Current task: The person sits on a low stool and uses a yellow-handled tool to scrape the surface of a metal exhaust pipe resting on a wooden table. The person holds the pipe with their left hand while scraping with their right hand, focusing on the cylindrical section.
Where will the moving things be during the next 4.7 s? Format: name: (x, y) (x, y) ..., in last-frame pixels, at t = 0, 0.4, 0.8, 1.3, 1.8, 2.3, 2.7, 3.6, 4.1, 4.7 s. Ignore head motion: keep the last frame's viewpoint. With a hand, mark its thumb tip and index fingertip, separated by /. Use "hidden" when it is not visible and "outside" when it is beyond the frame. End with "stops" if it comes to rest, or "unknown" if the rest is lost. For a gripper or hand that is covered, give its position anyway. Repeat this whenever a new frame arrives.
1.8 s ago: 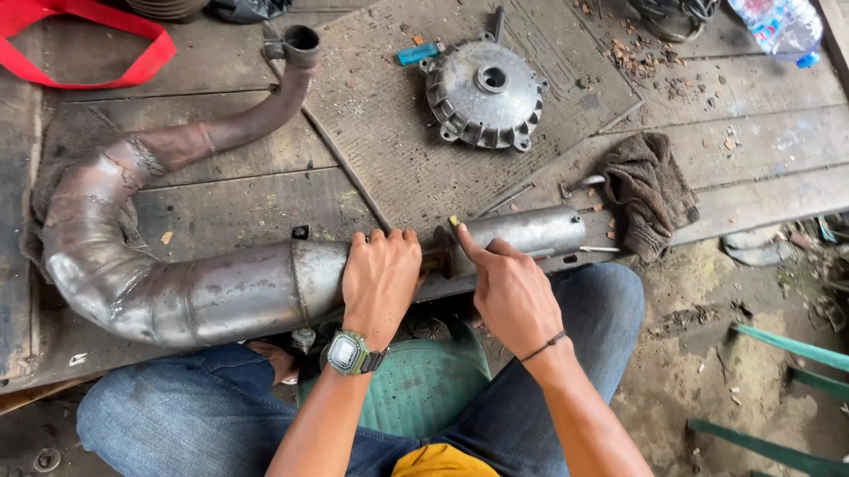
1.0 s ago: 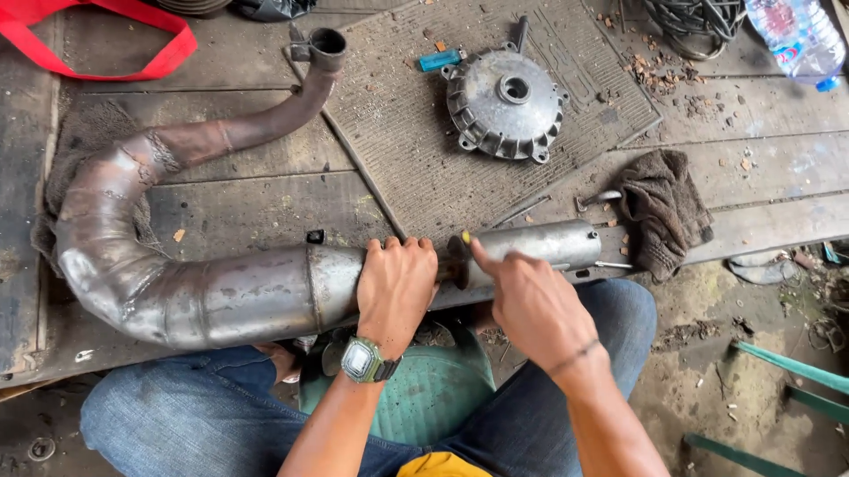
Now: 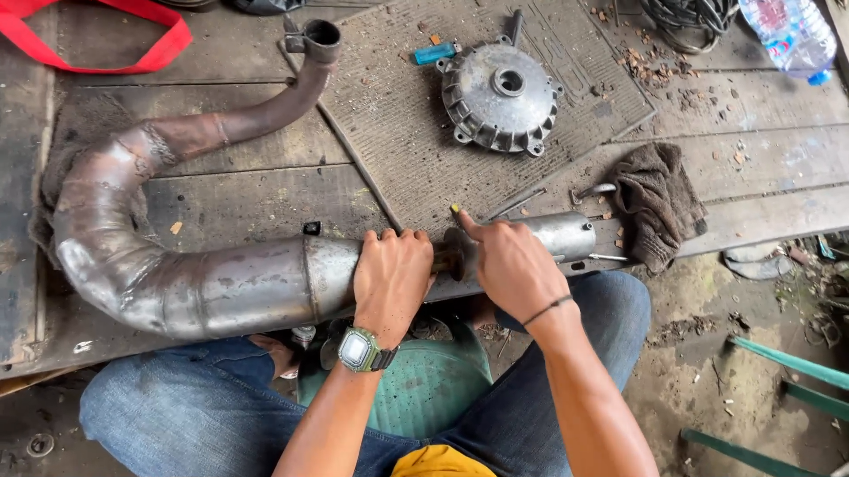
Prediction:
yellow-handled scraping brush: (456, 209) (470, 240) (476, 252) (475, 227) (492, 254) (488, 223) (495, 222) (519, 234) (520, 225) (514, 240)
right hand: (489, 257)/(464, 243) (503, 279)/(475, 255) (502, 291)/(482, 251) (498, 283)/(479, 241) (517, 292)/(494, 250) (513, 276)/(494, 237) (518, 277)/(497, 236) (540, 288)/(522, 247) (539, 279)/(522, 241) (528, 293)/(517, 248)

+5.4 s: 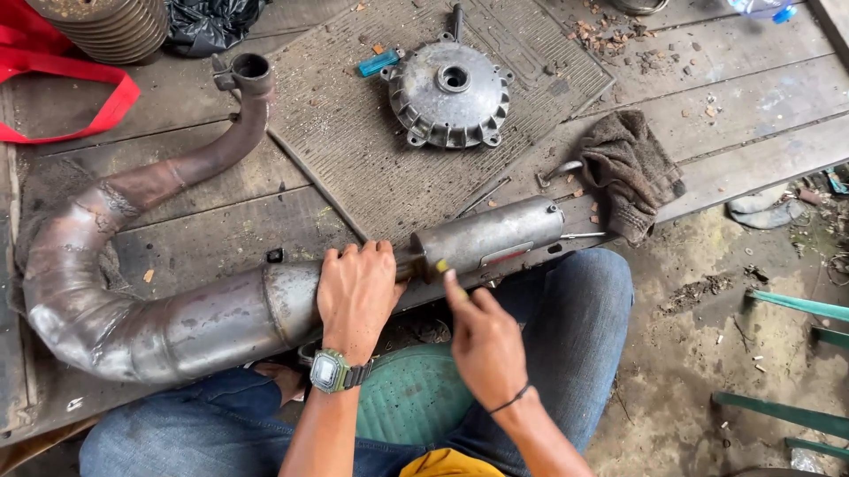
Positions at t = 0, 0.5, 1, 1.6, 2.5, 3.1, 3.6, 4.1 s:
yellow-handled scraping brush: (442, 266) (454, 255) (440, 233) (437, 239) (444, 277) (445, 277) (460, 260) (455, 257)
right hand: (471, 318)/(450, 274) (478, 305)/(460, 260) (469, 292)/(447, 246) (459, 299)/(441, 257) (457, 313)/(443, 281) (460, 314)/(445, 281) (472, 302)/(459, 267) (468, 298)/(458, 263)

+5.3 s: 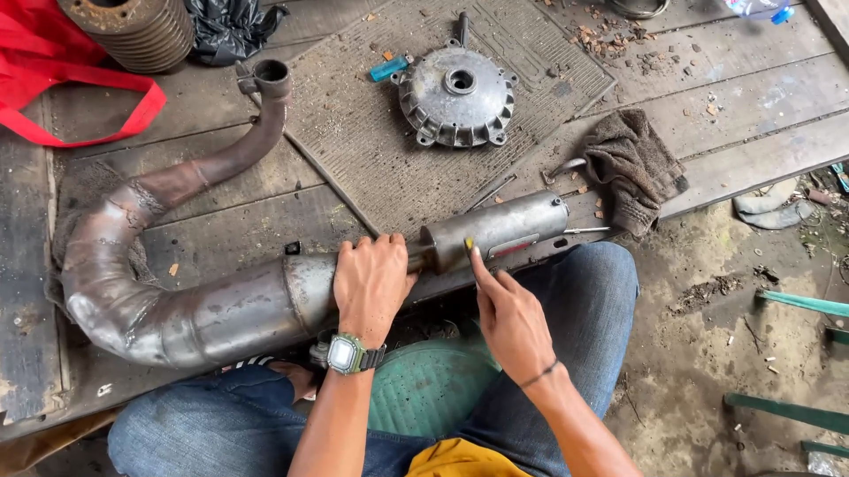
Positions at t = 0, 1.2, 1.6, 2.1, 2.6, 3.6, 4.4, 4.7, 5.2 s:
yellow-handled scraping brush: (470, 244) (474, 214) (470, 240) (472, 226) (466, 254) (455, 266) (447, 240) (459, 246) (453, 220)
right hand: (483, 289)/(469, 251) (492, 266)/(477, 228) (487, 287)/(472, 247) (490, 284)/(478, 239) (483, 299)/(471, 252) (469, 310)/(455, 268) (464, 290)/(453, 250) (474, 292)/(458, 256) (474, 274)/(455, 238)

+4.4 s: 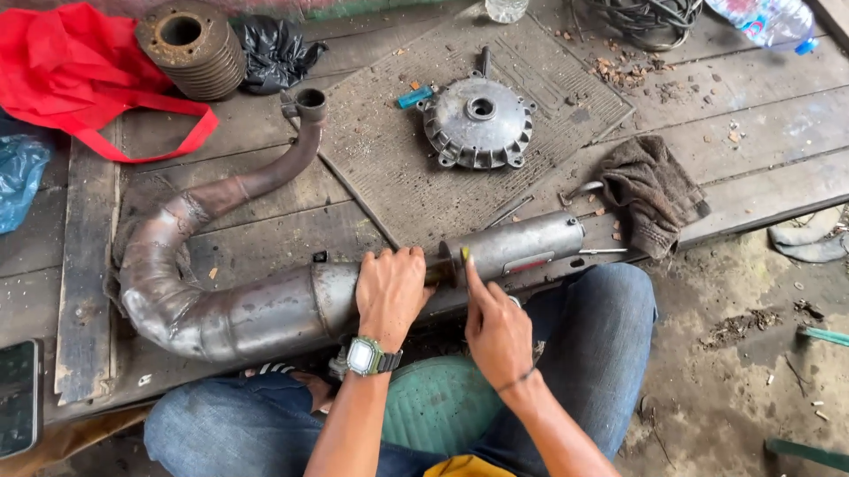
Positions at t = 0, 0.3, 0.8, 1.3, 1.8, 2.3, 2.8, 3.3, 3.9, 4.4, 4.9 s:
yellow-handled scraping brush: (466, 254) (477, 261) (472, 236) (467, 265) (457, 247) (480, 282) (488, 251) (488, 240) (543, 234) (491, 261) (461, 269)
right hand: (480, 304)/(471, 265) (490, 306)/(475, 270) (490, 288)/(473, 253) (485, 308)/(467, 268) (476, 297)/(460, 257) (496, 328)/(484, 286) (506, 290)/(485, 261) (511, 288)/(493, 259) (543, 286)/(532, 247) (501, 311)/(490, 269) (485, 318)/(470, 275)

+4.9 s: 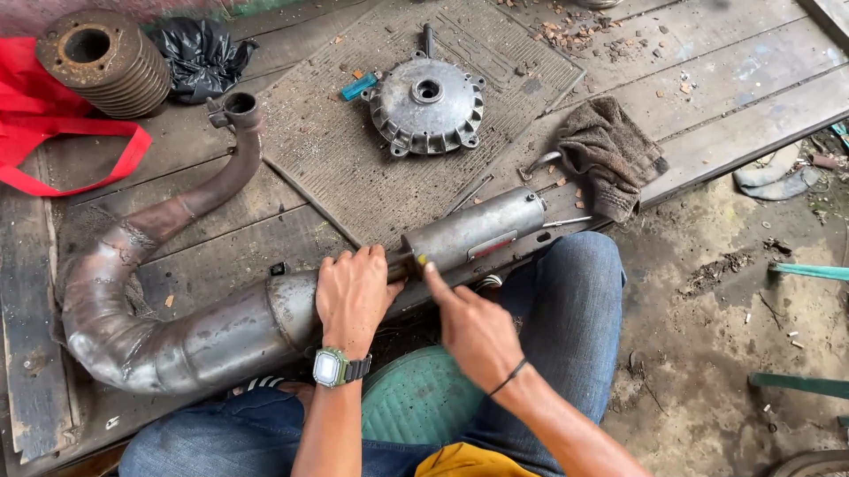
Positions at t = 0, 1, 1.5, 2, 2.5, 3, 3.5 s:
yellow-handled scraping brush: (423, 261) (472, 250) (473, 250) (473, 251) (468, 267) (490, 256) (458, 267)
right hand: (453, 307)/(432, 266) (455, 255)/(479, 252) (455, 258)/(483, 258) (448, 259)/(478, 258) (451, 269)/(480, 265) (460, 263)/(490, 261) (439, 268)/(472, 264)

